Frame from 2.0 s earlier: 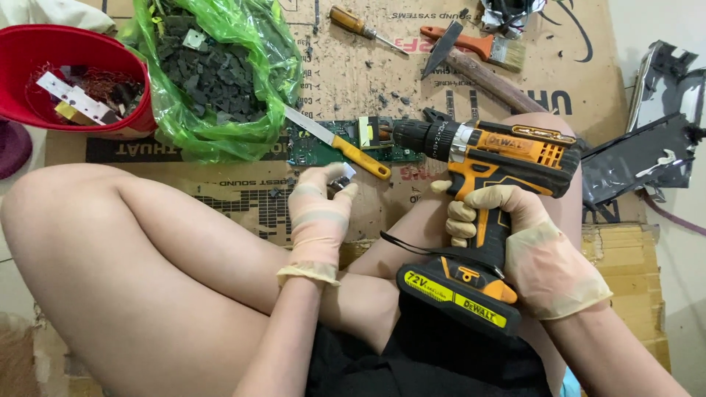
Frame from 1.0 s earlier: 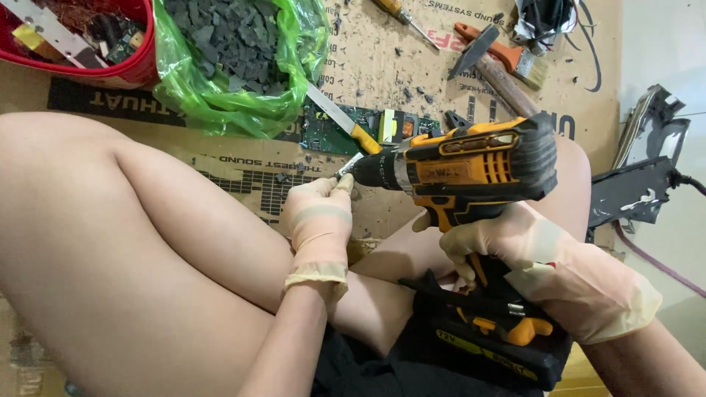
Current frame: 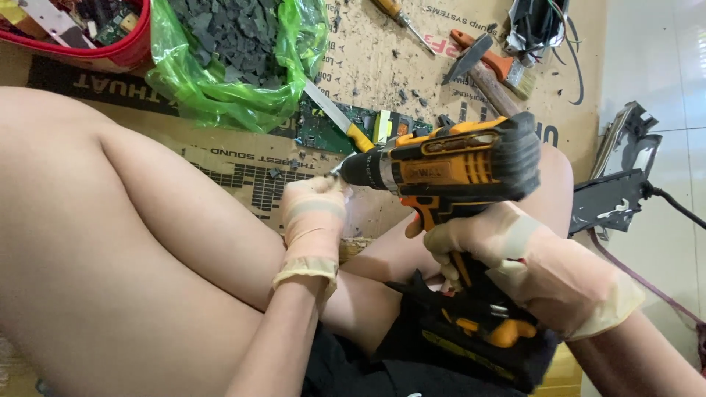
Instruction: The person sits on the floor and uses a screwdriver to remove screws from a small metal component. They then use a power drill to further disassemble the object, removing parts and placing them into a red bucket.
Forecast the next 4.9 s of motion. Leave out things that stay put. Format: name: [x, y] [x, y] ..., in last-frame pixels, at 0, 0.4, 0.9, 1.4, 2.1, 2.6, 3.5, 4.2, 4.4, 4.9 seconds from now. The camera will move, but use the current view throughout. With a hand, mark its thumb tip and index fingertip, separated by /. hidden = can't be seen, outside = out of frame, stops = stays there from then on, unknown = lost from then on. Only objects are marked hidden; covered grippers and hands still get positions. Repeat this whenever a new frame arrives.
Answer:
orange and black cordless drill: [458, 221] [458, 213] [539, 124] [545, 88] [665, 157] stops
slotted silver metal bracket: [338, 171] [366, 175] [351, 171] [369, 124] [454, 155] [454, 216] [399, 198] [395, 218] [394, 201] [394, 218]
left hand: [344, 179]/[341, 181] [355, 184]/[346, 188] [352, 198]/[337, 194] [385, 180]/[361, 131] [494, 246]/[404, 118] [459, 273]/[426, 183] [460, 287]/[401, 203] [414, 245]/[388, 215] [397, 254]/[384, 210] [409, 239]/[406, 224]
right hand: [432, 238]/[428, 245] [434, 233]/[426, 230] [542, 116]/[523, 103] [521, 112]/[542, 79] [468, 184]/[438, 191] [428, 275]/[483, 301] [402, 214]/[423, 193] [466, 255]/[455, 279] [422, 232]/[419, 223] [407, 266]/[399, 240]

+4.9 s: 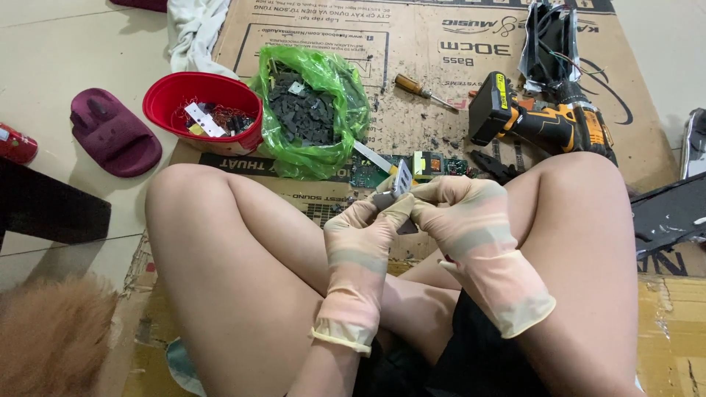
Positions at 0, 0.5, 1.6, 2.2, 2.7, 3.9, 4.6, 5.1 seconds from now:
slotted silver metal bracket: [396, 185] [402, 190] [404, 190] [407, 192] [414, 193] [412, 195] [422, 212] [423, 199]
left hand: [409, 199]/[404, 188] [415, 204]/[406, 195] [414, 205]/[403, 195] [419, 204]/[409, 198] [429, 209]/[414, 200] [418, 213]/[407, 201] [431, 235]/[422, 199] [437, 217]/[425, 189]
right hand: [410, 213]/[403, 199] [401, 206]/[417, 223] [409, 212]/[413, 208] [421, 226]/[418, 209] [430, 220]/[424, 222] [415, 214]/[442, 226] [437, 215]/[420, 207] [428, 204]/[424, 194]

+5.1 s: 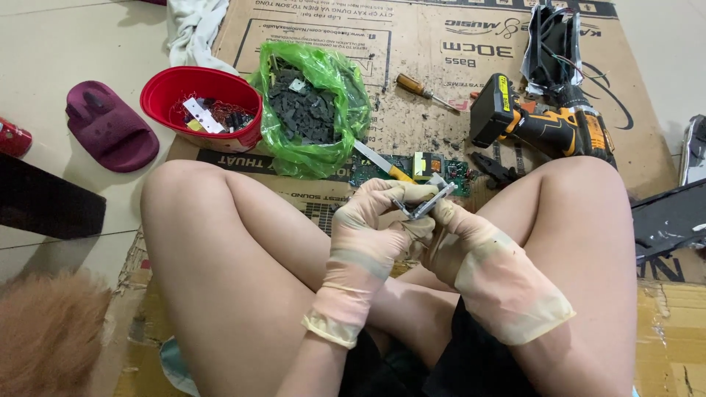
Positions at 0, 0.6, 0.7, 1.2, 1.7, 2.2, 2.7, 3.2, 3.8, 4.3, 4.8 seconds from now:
slotted silver metal bracket: [426, 202] [385, 172] [376, 177] [412, 214] [412, 223] [404, 180] [400, 179] [409, 180] [411, 190] stops
left hand: [440, 220]/[428, 192] [397, 176]/[390, 175] [391, 172]/[390, 176] [394, 193]/[415, 209] [389, 198]/[405, 206] [380, 201]/[391, 202] [388, 198]/[392, 194] [402, 198]/[404, 192] [412, 199]/[407, 191] stops
right hand: [431, 207]/[426, 196] [436, 184]/[432, 174] [430, 179]/[419, 171] [424, 186]/[387, 189] [420, 195]/[389, 194] [444, 209]/[430, 208] [424, 213]/[423, 204] [429, 209]/[426, 204] [412, 217]/[425, 216] [410, 219]/[429, 220] [413, 219]/[441, 229]

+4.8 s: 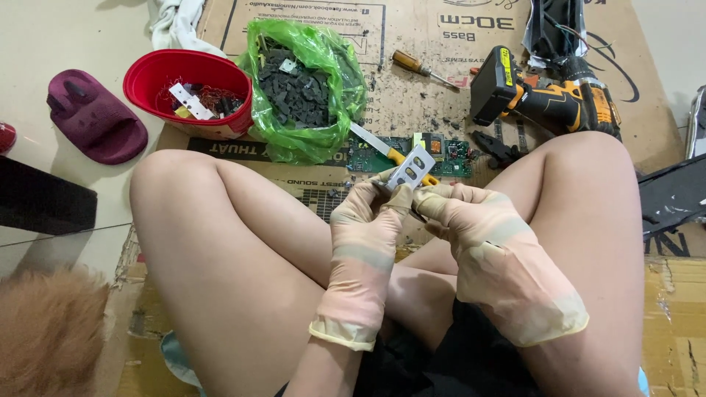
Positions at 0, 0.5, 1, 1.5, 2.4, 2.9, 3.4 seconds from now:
slotted silver metal bracket: [409, 172] [358, 146] [217, 48] [194, 66] [207, 60] [205, 66] [216, 66]
left hand: [412, 183]/[399, 175] [358, 160]/[347, 150] [229, 69]/[227, 59] [181, 69]/[198, 61] [202, 69]/[218, 70] [204, 73]/[217, 70] [219, 75]/[223, 71]
right hand: [409, 203]/[438, 213] [358, 178]/[380, 184] [234, 73]/[238, 74] [189, 62]/[195, 66] [208, 77]/[207, 73] [207, 79]/[208, 75] [221, 80]/[221, 74]

